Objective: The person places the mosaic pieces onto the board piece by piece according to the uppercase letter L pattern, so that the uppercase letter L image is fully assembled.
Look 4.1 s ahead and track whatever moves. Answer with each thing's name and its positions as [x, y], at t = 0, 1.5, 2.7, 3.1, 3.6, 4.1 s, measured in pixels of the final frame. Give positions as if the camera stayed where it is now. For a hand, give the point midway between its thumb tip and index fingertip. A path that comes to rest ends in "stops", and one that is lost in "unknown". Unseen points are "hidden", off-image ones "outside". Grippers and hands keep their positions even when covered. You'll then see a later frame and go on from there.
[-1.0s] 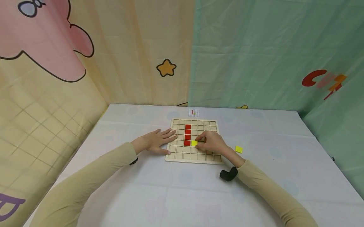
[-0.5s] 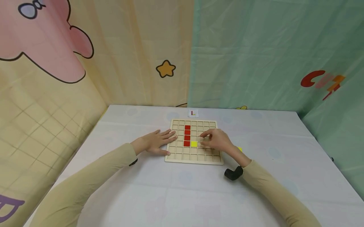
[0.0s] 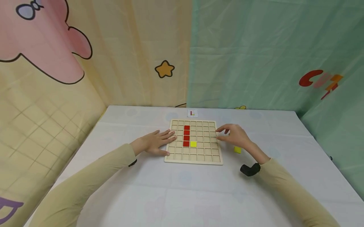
yellow square mosaic tile: [238, 150] [237, 149] [221, 142] [211, 140] [203, 142] [201, 144]
right hand: [216, 136] [238, 152] [221, 144] [211, 142] [203, 144] [200, 146]

